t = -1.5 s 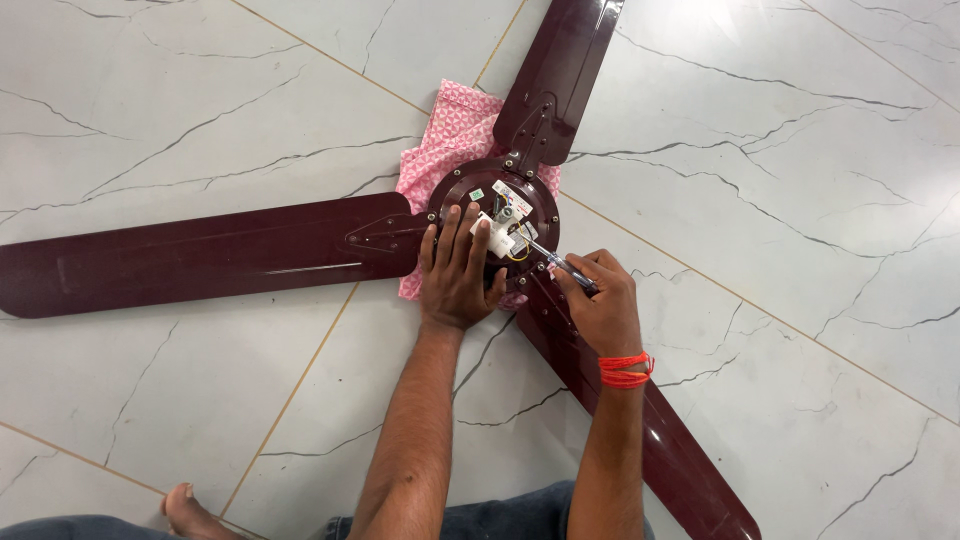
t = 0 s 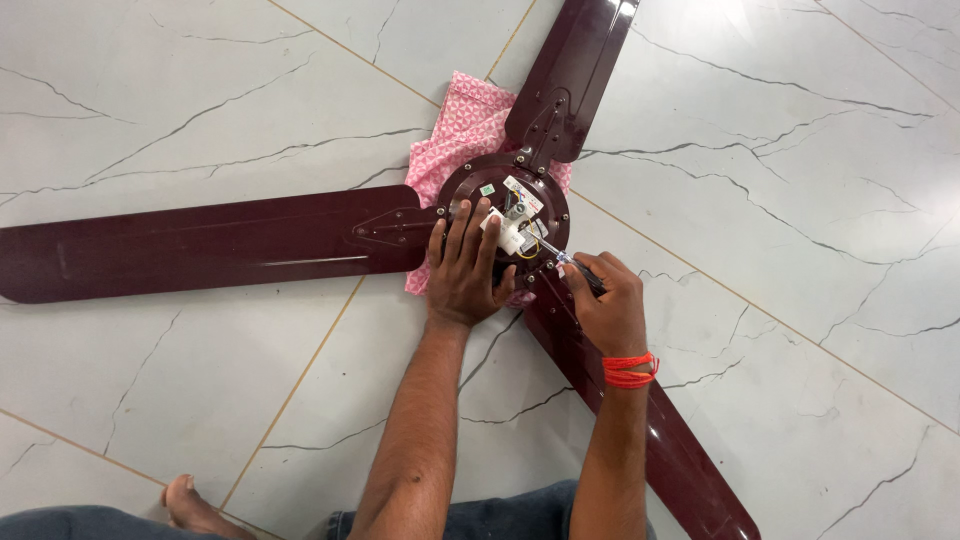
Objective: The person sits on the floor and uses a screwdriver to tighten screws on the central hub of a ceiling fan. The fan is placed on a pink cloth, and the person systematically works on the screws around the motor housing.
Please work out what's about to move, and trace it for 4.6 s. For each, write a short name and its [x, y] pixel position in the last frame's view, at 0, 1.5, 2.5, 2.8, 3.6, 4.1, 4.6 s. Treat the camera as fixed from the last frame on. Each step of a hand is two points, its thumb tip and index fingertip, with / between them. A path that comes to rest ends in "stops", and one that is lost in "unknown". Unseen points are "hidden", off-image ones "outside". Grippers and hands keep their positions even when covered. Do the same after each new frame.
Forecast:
screwdriver with dark and clear handle: [567, 261] [549, 263] [545, 263] [545, 266] [550, 261] stops
right hand: [565, 266]/[572, 259] [550, 272]/[555, 258] [545, 262]/[549, 252] [538, 272]/[548, 263] [549, 270]/[557, 271] [554, 265]/[562, 264] [558, 267]/[569, 263]

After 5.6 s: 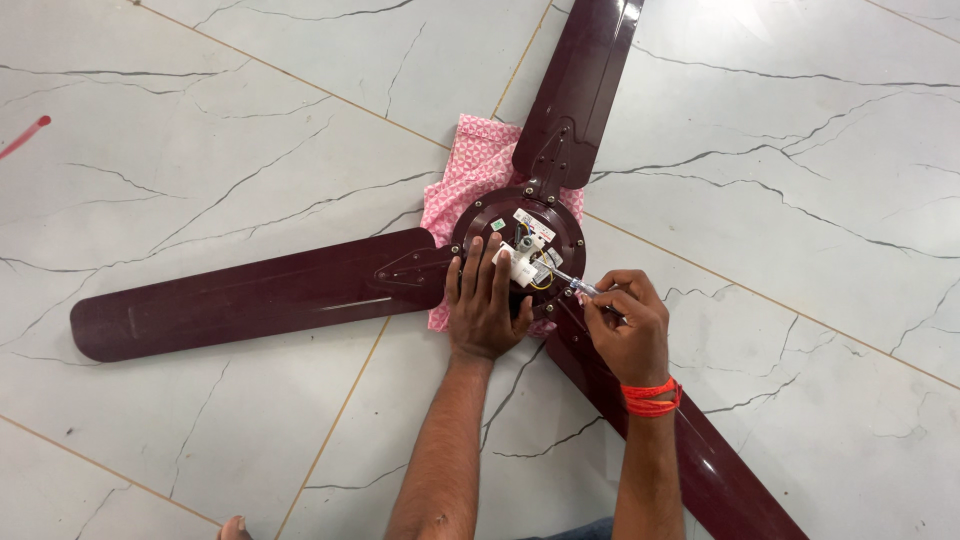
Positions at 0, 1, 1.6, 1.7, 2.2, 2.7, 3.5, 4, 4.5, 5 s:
screwdriver with dark and clear handle: [581, 285] [595, 287] [608, 289] [605, 288] [603, 284] [602, 286] [608, 284] [603, 286] [608, 284] [612, 284]
left hand: [527, 293]/[502, 248] [540, 292]/[515, 248] [550, 294]/[525, 249] [550, 294]/[524, 248] [554, 292]/[529, 248] stops
right hand: [585, 299]/[591, 302] [598, 294]/[609, 298] [608, 291]/[620, 294] [614, 285]/[620, 292] [605, 290]/[614, 288] [600, 293]/[610, 289] [611, 287]/[620, 286] [598, 290]/[611, 292] [607, 287]/[623, 290] [622, 273]/[626, 288]

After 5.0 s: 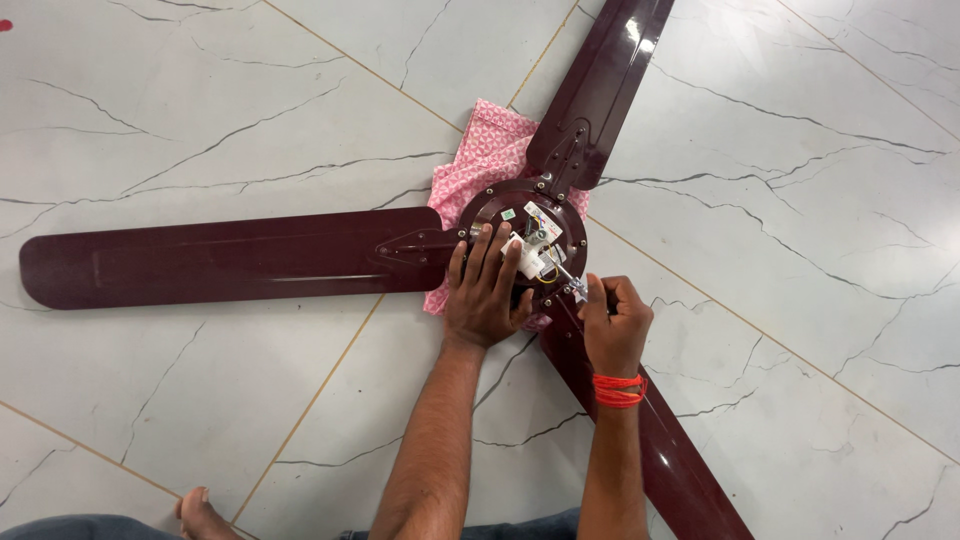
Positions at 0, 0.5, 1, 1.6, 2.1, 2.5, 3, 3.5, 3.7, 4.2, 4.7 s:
right hand: [590, 276]/[590, 291] [578, 285]/[587, 292] [571, 287]/[582, 290] [566, 288]/[578, 291] [571, 283]/[580, 284] [565, 286]/[572, 275] [560, 286]/[571, 274] [555, 281]/[560, 271] [555, 287]/[563, 274] [557, 285]/[562, 274] [561, 281]/[549, 287]

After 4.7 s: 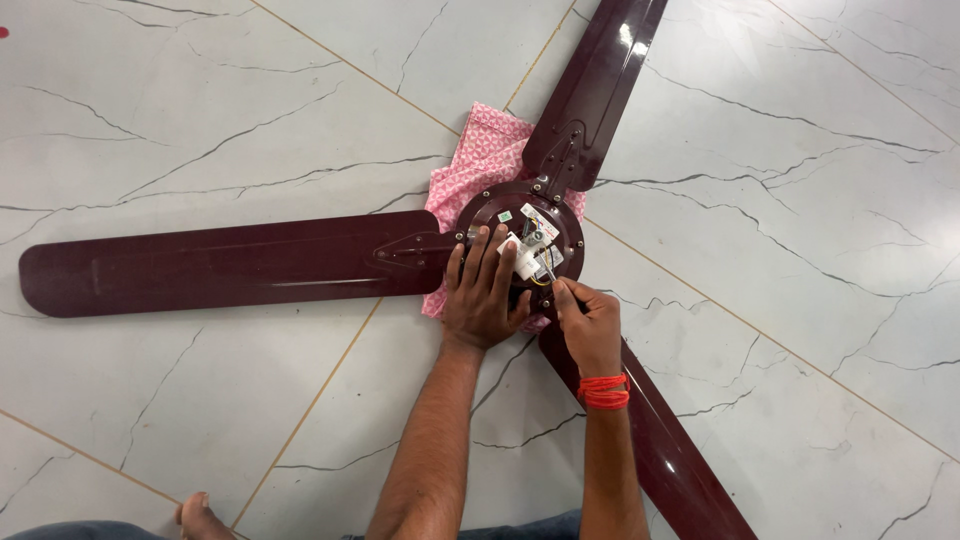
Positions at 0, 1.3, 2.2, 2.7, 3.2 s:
right hand: [559, 282]/[548, 289] [553, 283]/[556, 273] stops

